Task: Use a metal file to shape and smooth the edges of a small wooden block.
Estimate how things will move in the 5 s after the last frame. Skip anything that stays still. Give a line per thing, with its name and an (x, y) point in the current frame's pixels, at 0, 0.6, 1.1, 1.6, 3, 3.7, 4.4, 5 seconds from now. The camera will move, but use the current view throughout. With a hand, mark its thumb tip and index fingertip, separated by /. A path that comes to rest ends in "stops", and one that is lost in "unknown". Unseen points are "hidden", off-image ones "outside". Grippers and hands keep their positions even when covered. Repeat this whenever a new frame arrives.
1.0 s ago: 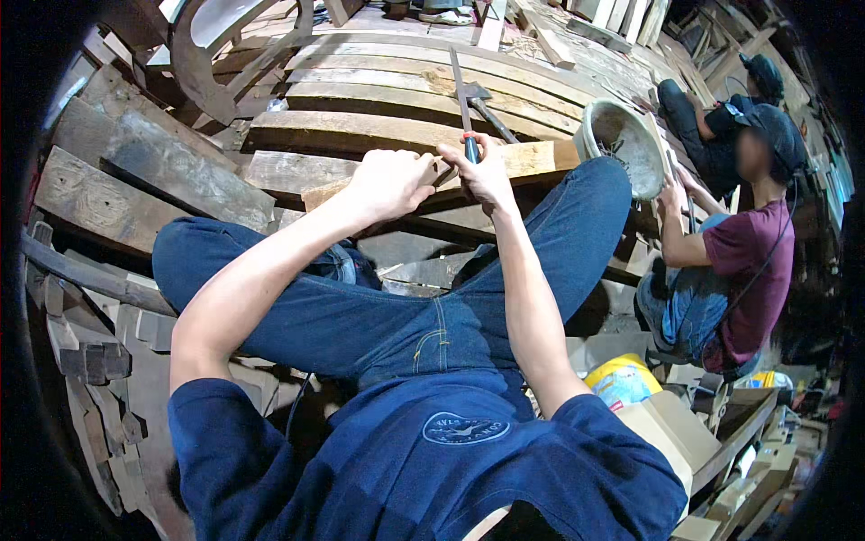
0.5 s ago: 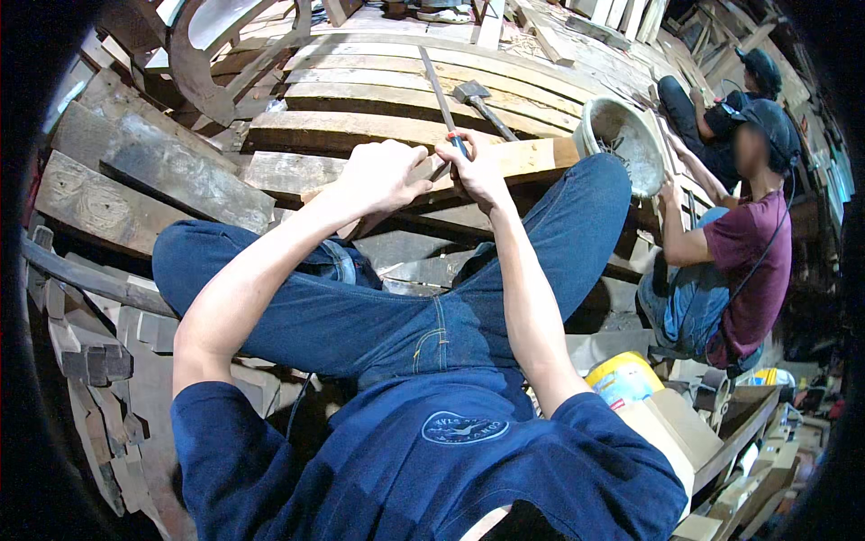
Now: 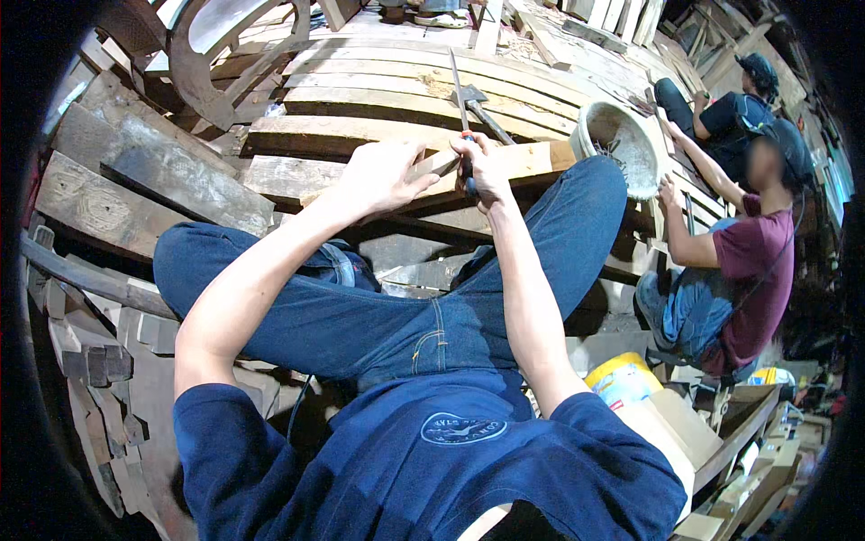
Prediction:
metal file with dark handle: (464, 120) (485, 140) (499, 133) (490, 136) (487, 137) (483, 138) stops
small wooden block: (428, 166) (425, 142) (385, 148) (392, 165) (393, 156) (385, 157) (387, 161) (380, 171)
left hand: (436, 181)/(413, 161) (386, 155)/(388, 122) (380, 142)/(373, 125) (383, 145)/(368, 130) (374, 132)/(358, 127) (363, 135)/(344, 128) (364, 142)/(349, 124) (355, 180)/(342, 164)
right hand: (453, 140)/(458, 137) (483, 131)/(483, 150) (484, 130)/(482, 144) (480, 137)/(474, 146) stops

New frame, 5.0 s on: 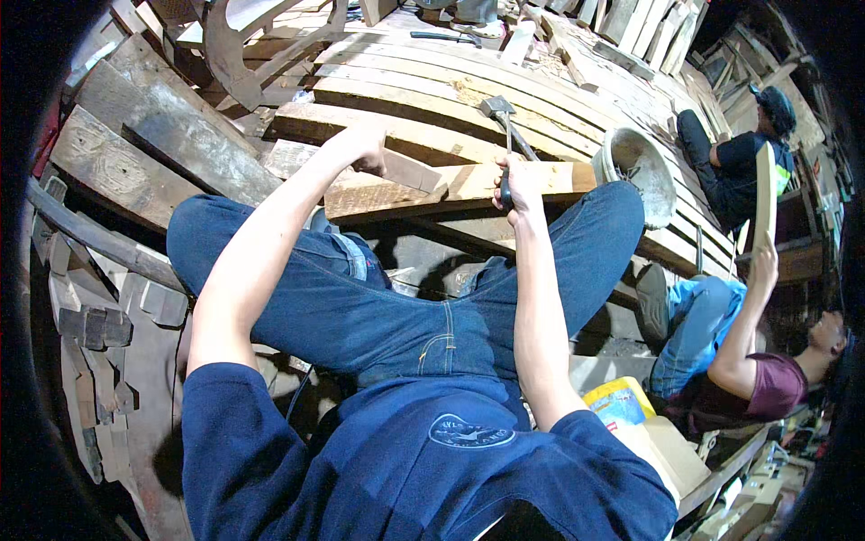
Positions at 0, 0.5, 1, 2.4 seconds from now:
small wooden block: (406, 170) (402, 174) (400, 171) (420, 144)
left hand: (379, 176)/(368, 158) (367, 176)/(362, 166) (399, 146)/(371, 162) (424, 131)/(415, 115)

